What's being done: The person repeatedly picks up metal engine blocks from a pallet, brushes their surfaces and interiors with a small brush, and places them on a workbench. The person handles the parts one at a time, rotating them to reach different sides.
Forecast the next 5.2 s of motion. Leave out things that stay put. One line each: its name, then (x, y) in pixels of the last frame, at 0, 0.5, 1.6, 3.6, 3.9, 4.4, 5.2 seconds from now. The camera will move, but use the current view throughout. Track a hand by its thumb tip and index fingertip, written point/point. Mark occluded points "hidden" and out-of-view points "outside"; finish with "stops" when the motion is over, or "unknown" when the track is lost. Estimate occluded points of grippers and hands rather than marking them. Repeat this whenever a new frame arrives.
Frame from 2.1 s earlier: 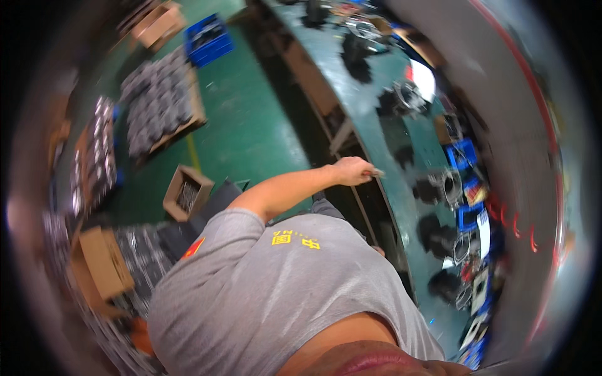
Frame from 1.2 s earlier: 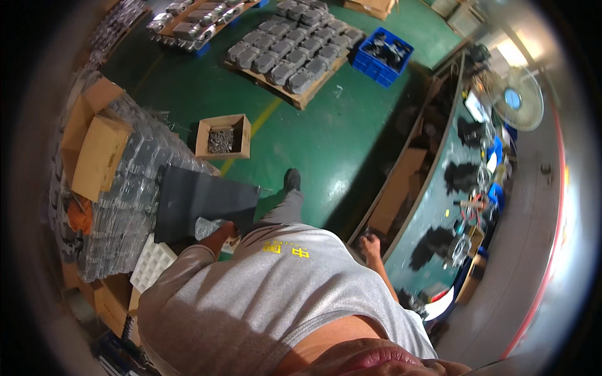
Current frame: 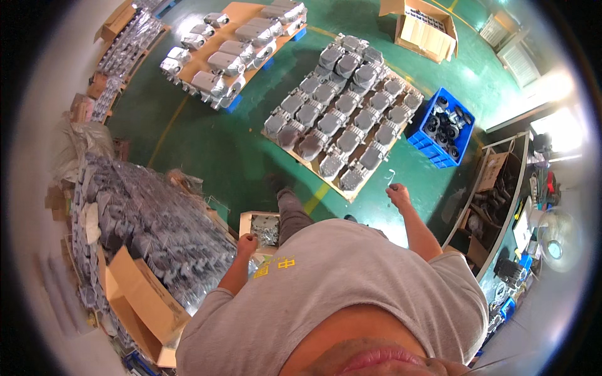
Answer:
small paintbrush with reddish handle: (254, 240) (206, 186) (179, 99) (240, 42) (270, 10) (254, 1) (259, 32)
finned gray metal engine block: (328, 58) (328, 58) (328, 58) (308, 48) (280, 34) (270, 51) (266, 85)
left hand: (257, 236)/(255, 236) (205, 183)/(206, 183) (176, 97)/(178, 97) (234, 40)/(235, 42) (266, 3)/(270, 5) (252, 2)/(255, 4) (253, 30)/(258, 31)
right hand: (387, 191)/(390, 187) (332, 181)/(337, 182) (259, 90)/(266, 93) (300, 50)/(324, 52) (273, 39)/(298, 31) (261, 54)/(292, 55) (261, 86)/(283, 96)

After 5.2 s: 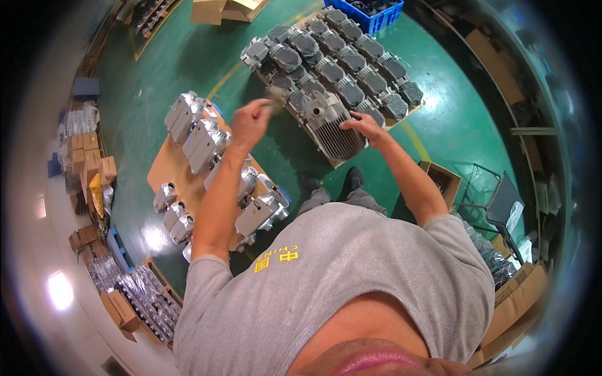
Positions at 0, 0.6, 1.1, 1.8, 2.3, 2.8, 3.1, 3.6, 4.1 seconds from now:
small paintbrush with reddish handle: (272, 100) (322, 107) (258, 114) (277, 98) (285, 103) (309, 127) (315, 121) (267, 126) (270, 110)
finned gray metal engine block: (332, 126) (330, 128) (327, 126) (318, 130) (327, 131) (326, 132) (329, 134) (331, 126) (344, 125)
left hand: (265, 106)/(267, 101) (301, 119)/(303, 109) (264, 116)/(266, 112) (279, 99)/(280, 100) (279, 112)/(282, 109) (299, 127)/(299, 127) (299, 125)/(303, 121) (269, 128)/(273, 126) (269, 121)/(273, 117)
right hand: (343, 126)/(350, 113) (340, 120)/(331, 128) (328, 138)/(353, 112) (332, 147)/(338, 110) (334, 145)/(350, 113) (326, 143)/(347, 114) (329, 136)/(351, 110) (347, 124)/(347, 123) (360, 117)/(350, 125)

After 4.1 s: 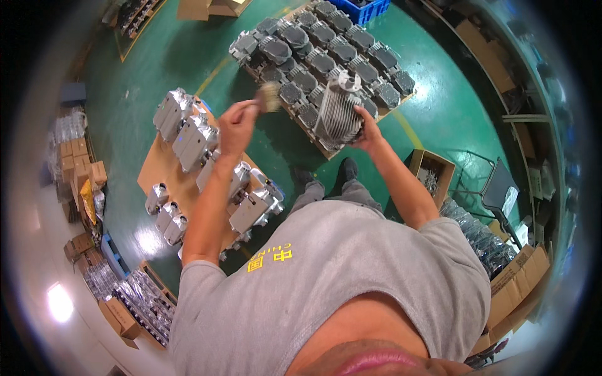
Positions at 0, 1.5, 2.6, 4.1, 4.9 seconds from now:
small paintbrush with reddish handle: (264, 99) hidden (250, 57) (296, 77) (324, 96)
finned gray metal engine block: (340, 113) (326, 121) (339, 119) (358, 125) (356, 117)
left hand: (264, 110)/(267, 106) (303, 129)/(315, 124) (250, 66)/(252, 59) (272, 79)/(279, 79) (329, 93)/(327, 95)
right hand: (355, 105)/(344, 113) (355, 115)/(336, 120) (357, 123)/(344, 122) (379, 132)/(363, 129) (362, 149)/(381, 107)

